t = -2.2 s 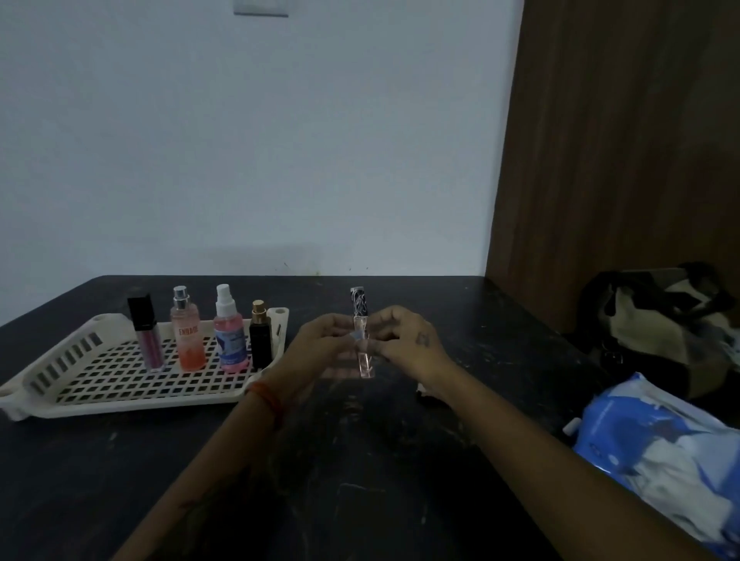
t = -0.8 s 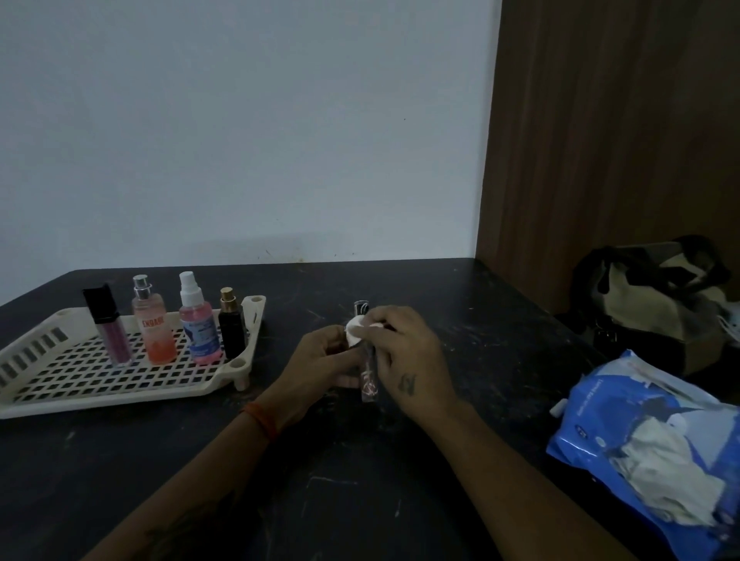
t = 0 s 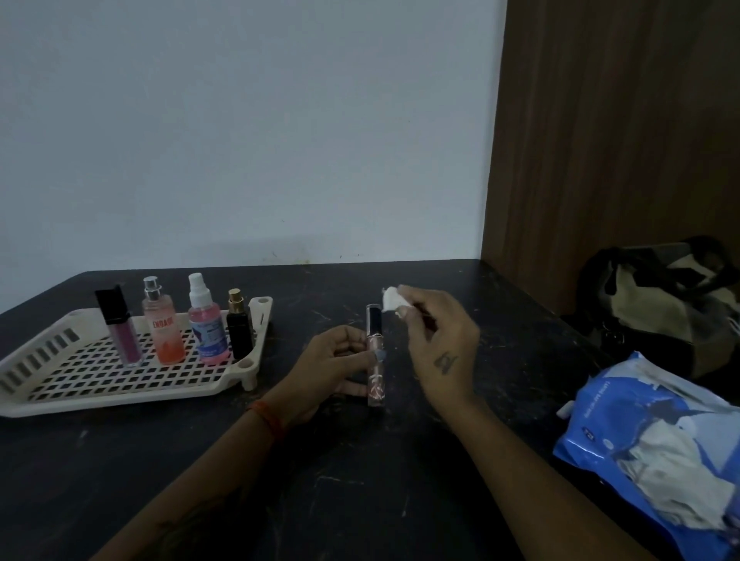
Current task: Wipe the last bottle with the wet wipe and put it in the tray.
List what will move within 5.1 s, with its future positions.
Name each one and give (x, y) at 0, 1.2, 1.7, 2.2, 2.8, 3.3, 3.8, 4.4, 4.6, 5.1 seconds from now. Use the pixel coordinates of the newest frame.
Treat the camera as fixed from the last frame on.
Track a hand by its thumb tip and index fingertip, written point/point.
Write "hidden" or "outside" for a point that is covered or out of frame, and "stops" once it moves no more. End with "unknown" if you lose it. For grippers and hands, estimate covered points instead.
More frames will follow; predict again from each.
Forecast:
small crumpled white wet wipe: (394, 301) (391, 302) (373, 334) (369, 334) (368, 332) (374, 326) (372, 330) (381, 327) (361, 374) (380, 343)
left hand: (383, 356)/(380, 347) (381, 354)/(388, 345) (374, 356)/(388, 333) (373, 353)/(383, 328) (374, 351)/(380, 320) (367, 335)/(379, 321) (362, 336)/(370, 327) (356, 336)/(368, 319) stops
right hand: (407, 306)/(403, 290) (412, 309)/(398, 292) (394, 333)/(377, 323) (386, 333)/(372, 322) (381, 334)/(366, 326) (378, 333)/(374, 323) (377, 336)/(382, 337) (385, 330)/(383, 316) (363, 373)/(357, 359) (384, 341)/(384, 333)

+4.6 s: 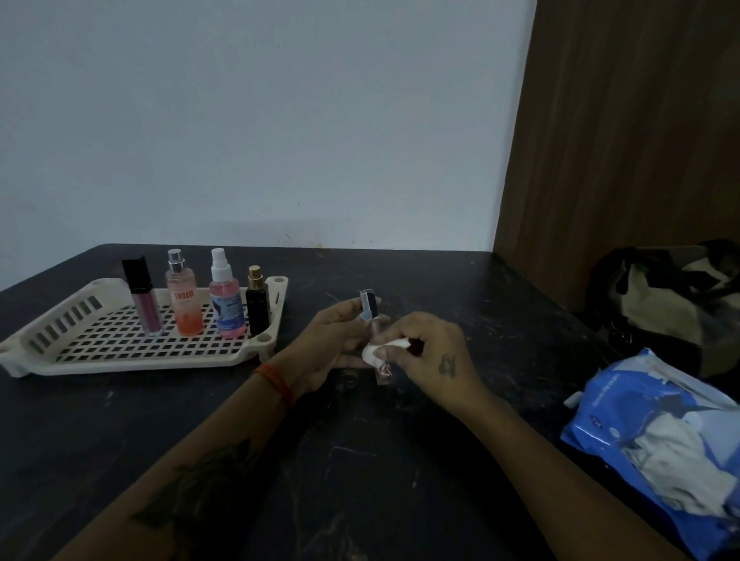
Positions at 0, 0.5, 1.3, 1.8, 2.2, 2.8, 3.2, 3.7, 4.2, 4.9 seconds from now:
peach lip gloss tube with black cap: (376, 335) (377, 339) (374, 337) (378, 337) (380, 336) (377, 331) (380, 338) (379, 334) (381, 334) (392, 340)
small crumpled white wet wipe: (377, 353) (397, 324) (381, 377) (387, 384) (383, 376) (382, 381) (385, 362) (378, 370) (382, 377) (392, 296)
left hand: (374, 320)/(384, 303) (374, 320)/(385, 302) (369, 316)/(384, 299) (375, 318)/(388, 301) (376, 320)/(388, 299) (375, 315)/(386, 294) (378, 316)/(386, 301) (371, 317)/(384, 298) (379, 320)/(387, 301) (390, 322)/(399, 295)
right hand: (377, 353)/(372, 339) (400, 323)/(400, 316) (380, 373)/(378, 363) (386, 372)/(378, 364) (387, 372)/(378, 370) (382, 371)/(377, 368) (390, 366)/(384, 356) (380, 373)/(377, 366) (382, 379)/(377, 376) (410, 296)/(398, 277)

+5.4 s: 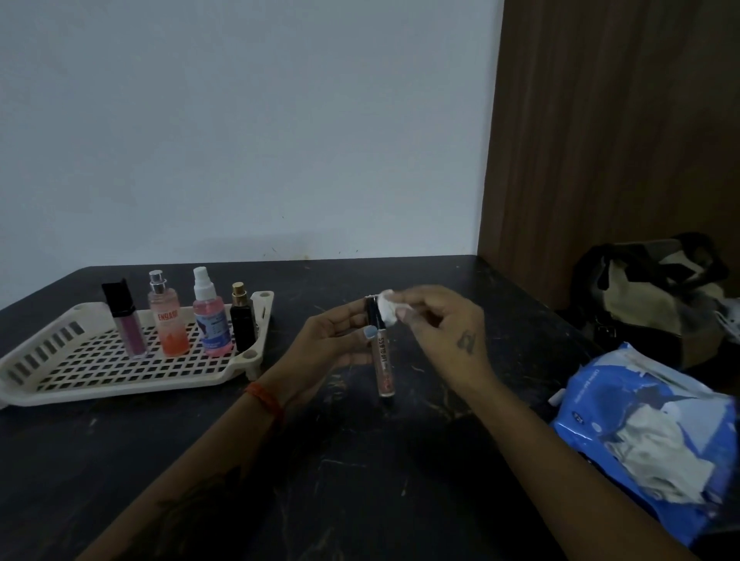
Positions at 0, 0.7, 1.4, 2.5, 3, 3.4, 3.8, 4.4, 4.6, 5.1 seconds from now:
peach lip gloss tube with black cap: (379, 346) (375, 344) (375, 342) (371, 338) (360, 321) (360, 321) (362, 333) (283, 317) (143, 305) (37, 312)
small crumpled white wet wipe: (390, 308) (389, 390) (389, 320) (377, 338) (380, 362) (408, 354) (433, 386) stops
left hand: (376, 334)/(384, 301) (370, 334)/(376, 301) (375, 338)/(382, 304) (365, 336)/(376, 303) (351, 321)/(360, 286) (352, 321)/(361, 287) (357, 328)/(367, 296) (287, 316)/(303, 278) (109, 312)/(139, 275) outside/(5, 292)
right hand: (398, 311)/(391, 294) (391, 381)/(383, 384) (396, 318)/(389, 319) (392, 339)/(375, 330) (377, 381)/(373, 364) (415, 363)/(414, 351) (365, 282)/(364, 258) (291, 274)/(281, 262) (169, 260)/(160, 245) (47, 278)/(44, 261)

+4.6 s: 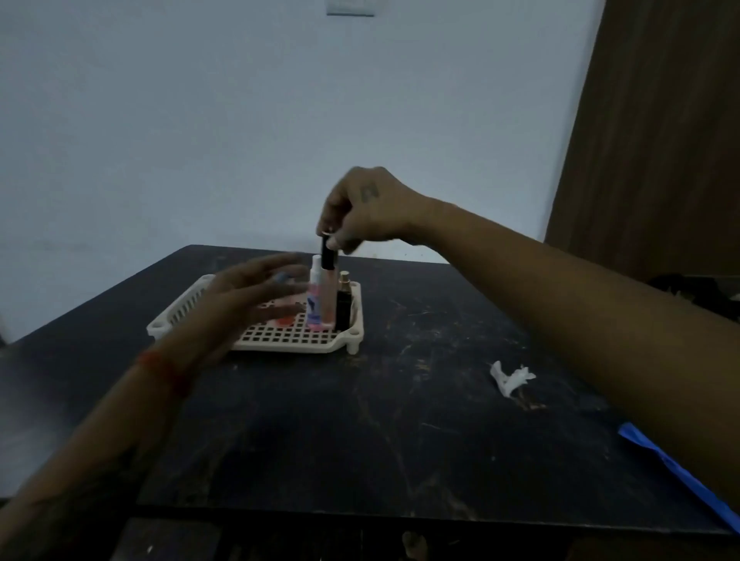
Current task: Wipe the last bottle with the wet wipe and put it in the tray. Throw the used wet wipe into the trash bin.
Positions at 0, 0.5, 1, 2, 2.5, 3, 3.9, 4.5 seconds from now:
peach lip gloss tube with black cap: (328, 279) (213, 276) (214, 287) (215, 287) (229, 288) (247, 289) hidden hidden
small crumpled white wet wipe: (510, 378) (510, 378) (510, 378) (510, 378) (510, 378) (510, 378) outside outside
left hand: (286, 282)/(302, 256) (172, 273)/(178, 258) (178, 279)/(185, 266) (181, 282)/(189, 269) (263, 270)/(261, 240) (490, 375)/(501, 340) outside outside
right hand: (334, 247)/(324, 235) (216, 250)/(211, 237) (221, 261)/(214, 252) (226, 261)/(206, 251) (308, 228)/(309, 205) (515, 368)/(512, 350) outside outside

